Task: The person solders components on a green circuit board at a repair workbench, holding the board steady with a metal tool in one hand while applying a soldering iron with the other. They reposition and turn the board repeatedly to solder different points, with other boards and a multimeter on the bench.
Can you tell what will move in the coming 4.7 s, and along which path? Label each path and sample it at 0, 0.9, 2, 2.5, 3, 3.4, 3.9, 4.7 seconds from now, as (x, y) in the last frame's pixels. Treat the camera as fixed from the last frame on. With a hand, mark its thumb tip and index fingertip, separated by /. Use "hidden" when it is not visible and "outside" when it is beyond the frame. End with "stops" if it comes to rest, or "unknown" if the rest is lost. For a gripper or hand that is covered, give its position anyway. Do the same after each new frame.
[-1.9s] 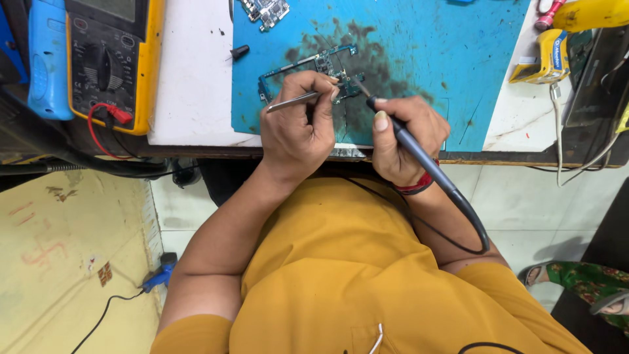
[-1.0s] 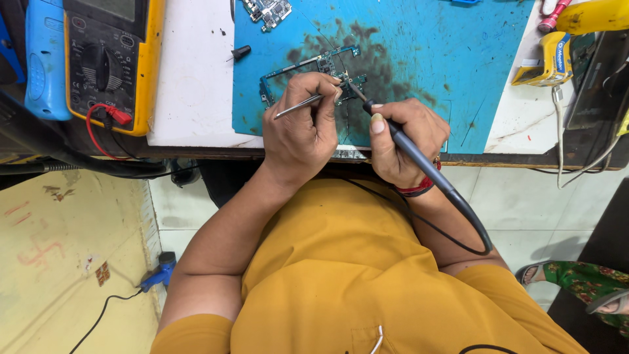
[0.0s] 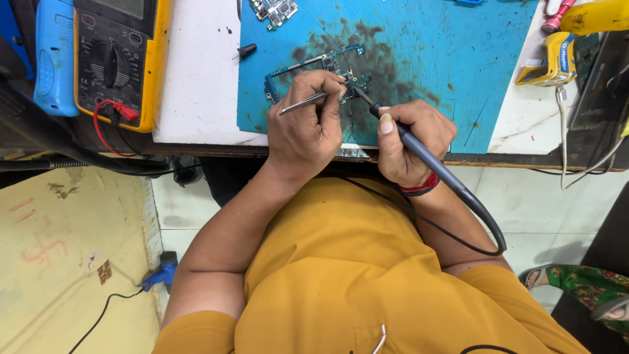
grey-blue soldering iron: (419, 149) (412, 160) (378, 139) (425, 161) (417, 164) stops
metal tweezers: (312, 98) (316, 114) (311, 118) stops
green circuit board: (329, 65) (329, 65) (355, 84) (359, 101) stops
left hand: (340, 87)/(332, 87) (341, 104)/(335, 106) (343, 109)/(332, 108) (339, 113)/(330, 111) (340, 115)/(333, 116) stops
right hand: (386, 113)/(391, 114) (382, 128)/(386, 129) (355, 126)/(369, 108) (388, 134)/(390, 128) (381, 134)/(383, 132) stops

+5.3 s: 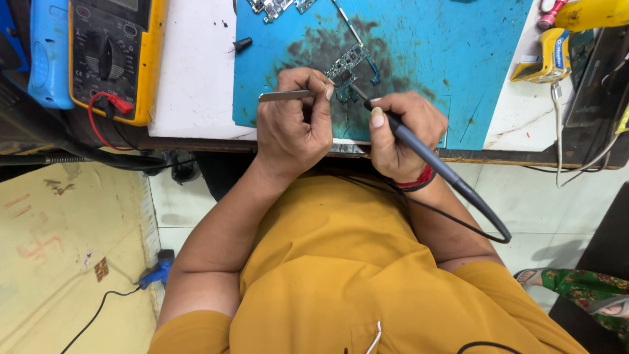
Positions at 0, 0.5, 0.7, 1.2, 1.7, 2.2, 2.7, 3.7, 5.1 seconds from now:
grey-blue soldering iron: (415, 145) (410, 147) (415, 147) (415, 146) (404, 151) (405, 149) (410, 148) (409, 151) (402, 153)
right hand: (375, 109)/(379, 107) (376, 110)/(379, 108) (377, 110)/(382, 108) (378, 111)/(382, 107) (369, 117)/(374, 113) (371, 114)/(376, 110) (373, 114)/(378, 111) (373, 117)/(377, 113) (365, 120)/(372, 114)

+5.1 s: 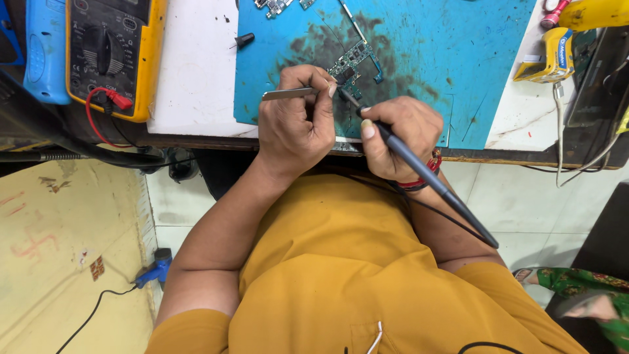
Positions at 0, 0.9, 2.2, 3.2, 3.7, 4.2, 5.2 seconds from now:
grey-blue soldering iron: (403, 151) (415, 153) (411, 153) (412, 152) (411, 138) (390, 121) (410, 164)
metal tweezers: (297, 92) (299, 99) (299, 99) (297, 98) (298, 95) (288, 83) (294, 98)
left hand: (330, 84)/(320, 86) (332, 87)/(322, 89) (332, 89)/(322, 91) (332, 89)/(323, 91) (329, 86)/(321, 88) (323, 76)/(311, 74) (328, 92)/(317, 88)
right hand: (365, 118)/(372, 113) (375, 121)/(381, 115) (373, 120)/(379, 114) (375, 118)/(381, 114) (383, 98)/(390, 81) (371, 91)/(390, 74) (371, 128)/(380, 124)

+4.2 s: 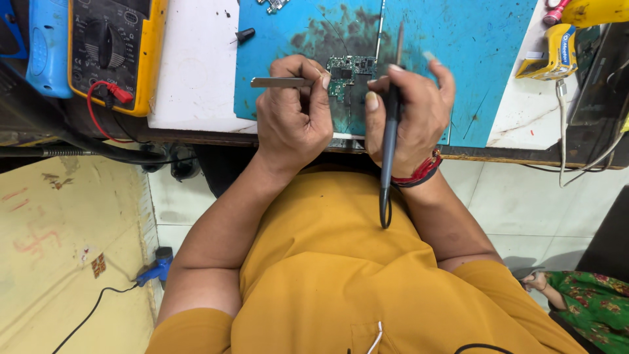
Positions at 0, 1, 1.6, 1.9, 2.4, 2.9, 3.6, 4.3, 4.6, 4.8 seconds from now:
grey-blue soldering iron: (391, 120) (412, 163) (412, 163) (416, 162) (411, 158) (411, 152) (381, 103) (391, 101) (367, 96) (352, 98)
metal tweezers: (289, 83) (295, 97) (297, 97) (297, 96) (297, 94) (296, 92) (275, 78) (270, 112) (262, 118) (252, 120)
green circuit board: (353, 69) (353, 69) (353, 69) (353, 69) (353, 69) (353, 69) (352, 67) (357, 61) (334, 57) (323, 64)
left hand: (324, 75)/(312, 73) (330, 91)/(318, 87) (332, 91)/(319, 87) (331, 90)/(318, 86) (330, 89)/(319, 85) (329, 85)/(318, 81) (314, 73)/(299, 66) (299, 94)/(289, 74) (295, 98)/(284, 85) (286, 100)/(275, 89)
right hand: (372, 90)/(391, 73) (373, 127)/(381, 123) (373, 126)/(382, 122) (376, 125)/(384, 123) (372, 121)/(381, 119) (373, 117)/(381, 117) (342, 95)/(375, 55) (368, 91)/(379, 49) (346, 85)/(353, 50) (338, 84)/(335, 53)

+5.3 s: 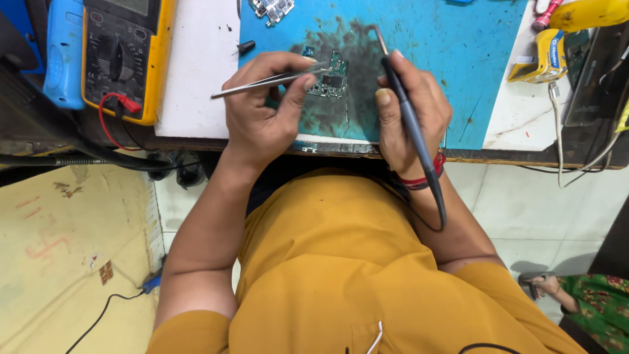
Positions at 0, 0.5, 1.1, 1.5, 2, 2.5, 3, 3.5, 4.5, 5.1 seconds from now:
grey-blue soldering iron: (409, 116) (413, 153) (410, 155) (409, 153) (412, 154) stops
metal tweezers: (269, 82) (291, 90) (291, 91) (292, 88) stops
left hand: (312, 77)/(306, 67) (329, 89)/(317, 83) (329, 90)/(316, 84) (329, 89)/(317, 83) (329, 87)/(317, 82) (329, 89)/(319, 85) stops
right hand: (378, 95)/(391, 57) (379, 118)/(381, 117) (376, 119)/(379, 118) (376, 117)/(382, 119) (377, 118)/(383, 121) (381, 120)/(386, 124) (382, 119)/(386, 123) (382, 120)/(387, 124) (378, 120)/(382, 122) (378, 120)/(382, 122)

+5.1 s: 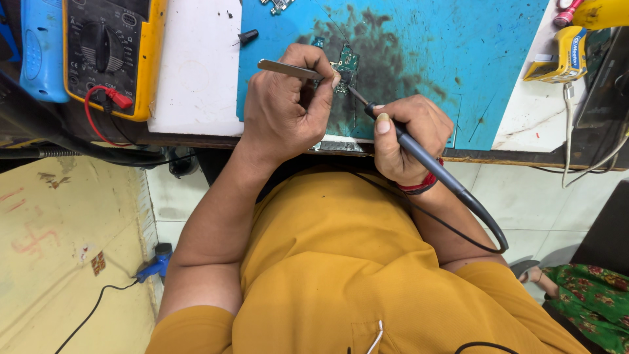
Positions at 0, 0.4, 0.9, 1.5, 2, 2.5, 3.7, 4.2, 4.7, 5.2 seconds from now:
grey-blue soldering iron: (417, 149) (421, 153) (413, 155) (414, 154) (414, 154) (414, 153) (415, 155) (414, 153) (374, 92) (355, 69)
metal tweezers: (297, 72) (290, 69) (297, 70) (297, 70) (297, 71) (298, 71) (298, 72) (298, 71) (245, 29) (215, 12)
green circuit board: (340, 77) (340, 77) (340, 77) (340, 77) (340, 77) (340, 77) (340, 77) (340, 77) (340, 77) (319, 52)
left hand: (332, 76)/(325, 71) (331, 75)/(321, 70) (331, 78)/(324, 73) (332, 77)/(325, 72) (333, 78)/(326, 73) (332, 78)/(325, 73) (332, 80)/(326, 75) (332, 78)/(325, 74) (287, 27)/(270, 21) outside
right hand: (381, 111)/(386, 112) (386, 120)/(395, 113) (377, 122)/(388, 118) (378, 121)/(388, 116) (379, 120)/(388, 116) (379, 120)/(388, 118) (380, 120)/(389, 118) (380, 120)/(389, 117) (339, 79)/(365, 40) (334, 50)/(341, 10)

